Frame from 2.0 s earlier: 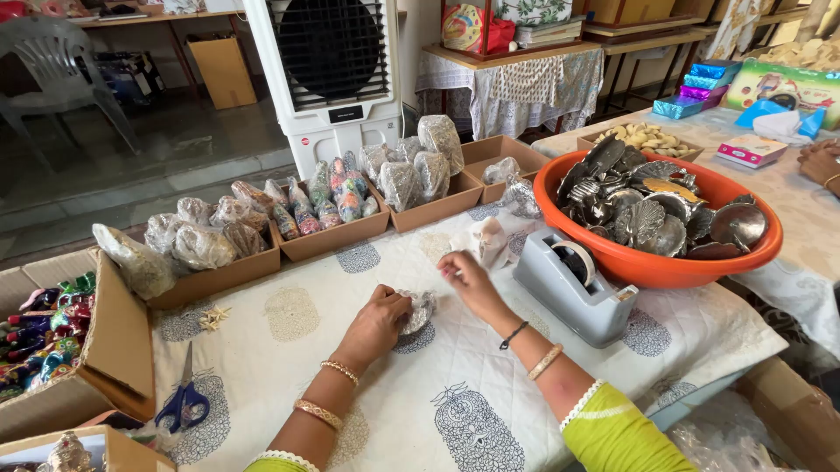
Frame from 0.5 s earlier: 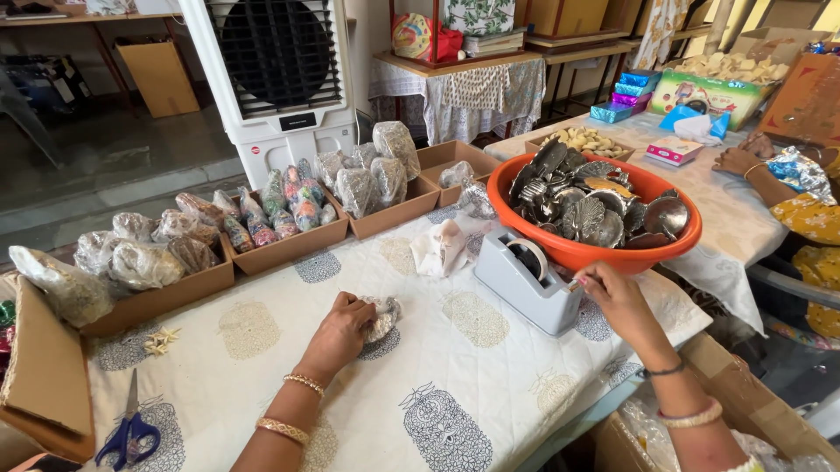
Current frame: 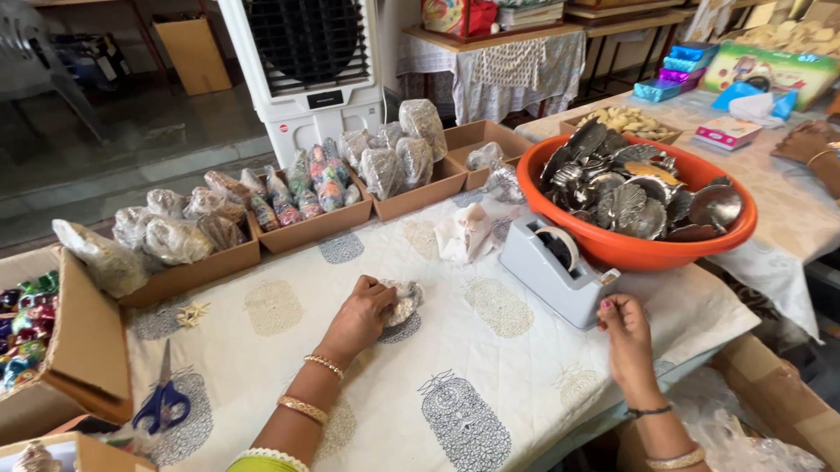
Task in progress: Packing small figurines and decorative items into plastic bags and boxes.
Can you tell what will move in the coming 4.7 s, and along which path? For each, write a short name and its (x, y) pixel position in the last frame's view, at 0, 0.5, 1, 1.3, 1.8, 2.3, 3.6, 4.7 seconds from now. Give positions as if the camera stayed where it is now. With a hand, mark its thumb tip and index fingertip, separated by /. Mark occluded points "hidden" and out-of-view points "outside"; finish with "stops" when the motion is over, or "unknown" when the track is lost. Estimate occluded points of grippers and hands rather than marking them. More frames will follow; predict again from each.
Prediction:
small plastic-wrapped silver figurine: (402, 303) (404, 303) (397, 308) (397, 309) (400, 303) (408, 303) (383, 300) (387, 302)
left hand: (387, 307)/(396, 302) (386, 311)/(396, 305) (388, 314)/(396, 305) (385, 316)/(396, 304) (384, 309)/(397, 296) (386, 315)/(399, 302) (376, 299)/(370, 295) (379, 309)/(382, 295)
right hand: (610, 303)/(607, 306) (443, 294)/(446, 298) (403, 289)/(412, 289) (401, 294)/(405, 282) (410, 302)/(402, 292) (412, 305)/(404, 291) (397, 320)/(392, 303) (395, 328)/(390, 305)

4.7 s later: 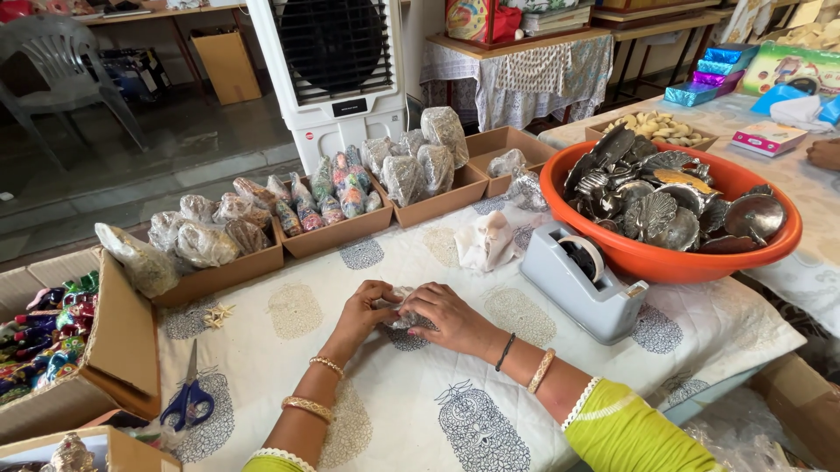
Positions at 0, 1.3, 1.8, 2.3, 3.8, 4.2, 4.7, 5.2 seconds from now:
right hand: (410, 336)/(406, 314) (557, 278)/(565, 258) (626, 282)/(633, 280) (628, 281)/(630, 280) (410, 304)/(415, 304) (399, 308)/(406, 304) (397, 315)/(405, 299) (407, 324)/(408, 305)

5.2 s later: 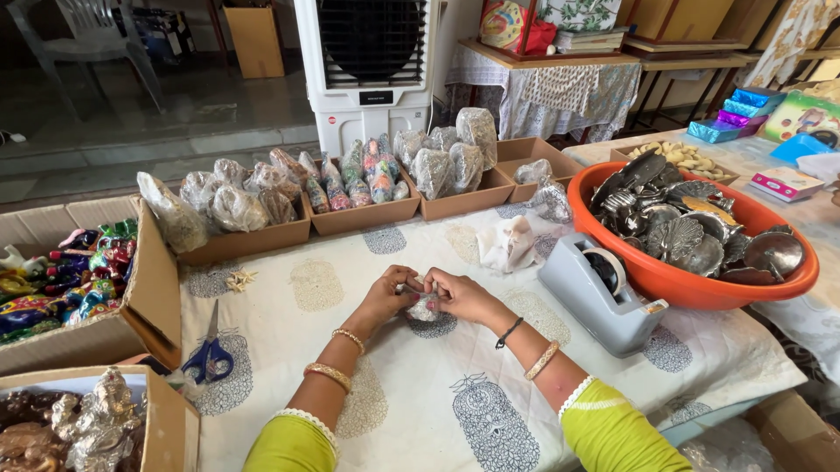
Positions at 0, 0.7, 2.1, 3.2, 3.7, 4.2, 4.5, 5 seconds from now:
small plastic-wrapped silver figurine: (424, 305) (420, 292) (456, 274) (486, 162) (485, 166) stops
left hand: (421, 298)/(421, 293) (402, 280)/(416, 282) (435, 304)/(433, 273) (420, 305)/(425, 290) (420, 306)/(425, 291) (424, 307)/(428, 292) (423, 307)/(427, 292) (454, 325)/(448, 297)
right hand: (427, 312)/(430, 294) (432, 298)/(431, 286) (447, 277)/(459, 262) (483, 164)/(491, 152) (484, 165)/(491, 163) (488, 166)/(493, 162) (498, 157)/(501, 158) (479, 256)/(473, 245)

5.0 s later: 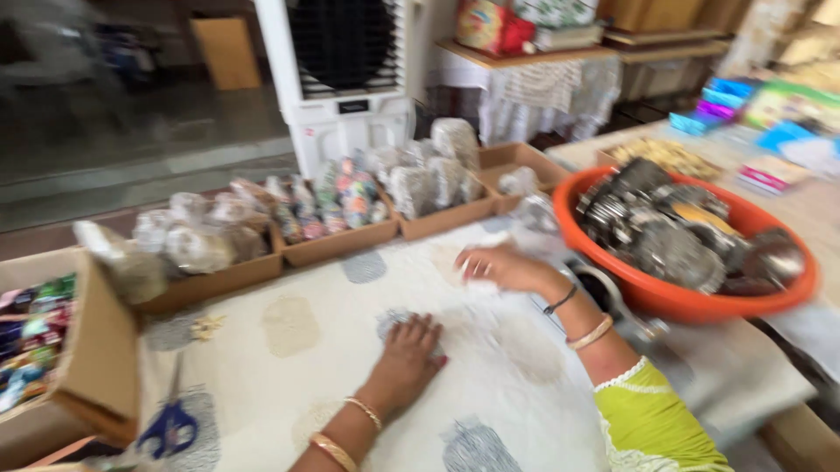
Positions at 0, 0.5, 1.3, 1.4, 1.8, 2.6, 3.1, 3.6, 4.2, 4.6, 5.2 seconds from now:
clear plastic bag: hidden hidden hidden outside (749, 457) (685, 436) (423, 312) (385, 278) (383, 289) (383, 274) (391, 291)
left hand: (443, 359)/(436, 326) (429, 364)/(426, 326) (428, 362)/(427, 326) (428, 362)/(426, 326) (428, 363)/(426, 326) (458, 370)/(462, 347) (422, 306)/(417, 308) (368, 283)/(362, 280) (358, 289)/(356, 286) (346, 285)/(346, 287) (356, 288)/(350, 292)
right hand: (466, 281)/(460, 269) (578, 461)/(564, 431) outside/(699, 467) outside/(669, 463) (781, 457)/(766, 440) (698, 421)/(700, 408) (431, 316)/(424, 279) (409, 261)/(408, 267) (391, 315)/(382, 270) (411, 270)/(407, 259) (422, 261)/(419, 262)

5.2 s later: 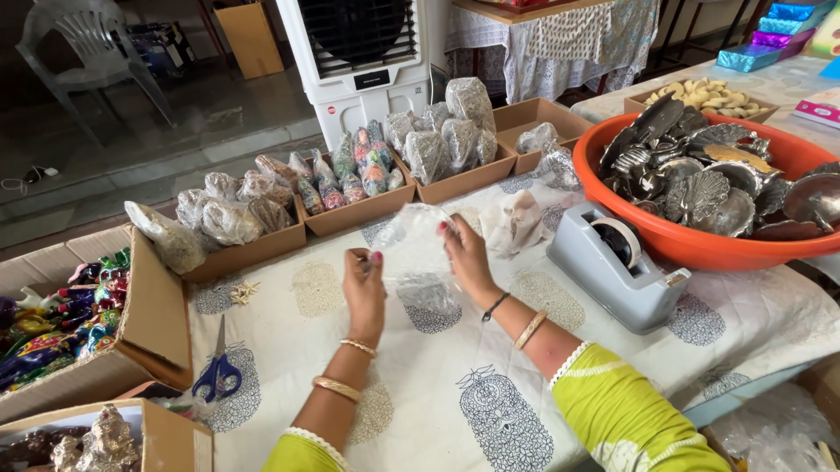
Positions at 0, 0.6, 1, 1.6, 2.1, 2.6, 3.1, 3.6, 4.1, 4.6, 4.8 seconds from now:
clear plastic bag: (415, 256) (413, 270) (424, 275) (406, 300) (394, 295) (416, 289) (411, 258) (401, 282) (416, 275) (419, 267) (418, 268)
left hand: (380, 254)/(375, 258) (377, 264)/(356, 255) (349, 263)/(345, 257) (371, 269)/(373, 271) (351, 267)/(355, 265) (359, 264)/(353, 252) (382, 265)/(392, 254) (348, 269)/(342, 265) (423, 300)/(405, 263) (441, 291)/(431, 276) (452, 322)/(436, 315)
right hand: (443, 224)/(441, 226) (439, 251)/(435, 226) (444, 261)/(428, 227) (426, 265)/(408, 242) (426, 263)/(410, 235) (443, 258)/(435, 234) (443, 225)/(433, 222) (432, 255)/(437, 242) (440, 258)/(444, 241) (444, 257)/(444, 245) (449, 254)/(448, 241)

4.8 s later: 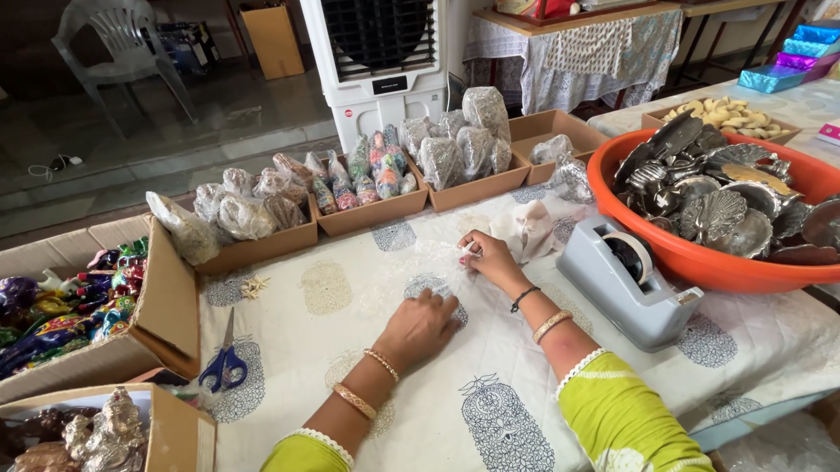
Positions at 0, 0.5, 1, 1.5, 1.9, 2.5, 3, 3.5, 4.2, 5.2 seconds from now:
clear plastic bag: (430, 273) (430, 275) (429, 276) (410, 286) (428, 294) stops
copper-colored figurine: (43, 459) (43, 459) (43, 459) (43, 459) (43, 459) (43, 459) (43, 459) outside outside (389, 238)
left hand: (462, 328)/(446, 320) (442, 326)/(439, 327) (459, 312)/(458, 311) (446, 317)/(423, 275) (452, 320)/(430, 273) (427, 310)/(400, 265) (354, 201)/(347, 195) outside outside (380, 238)/(387, 226)
right hand: (461, 262)/(461, 248) (465, 260)/(456, 250) (457, 261)/(459, 249) (414, 273)/(412, 257) (458, 273)/(454, 247) (420, 311)/(413, 276) (424, 311)/(418, 276) (420, 313)/(414, 278) (418, 313)/(413, 277) (447, 239)/(401, 254)

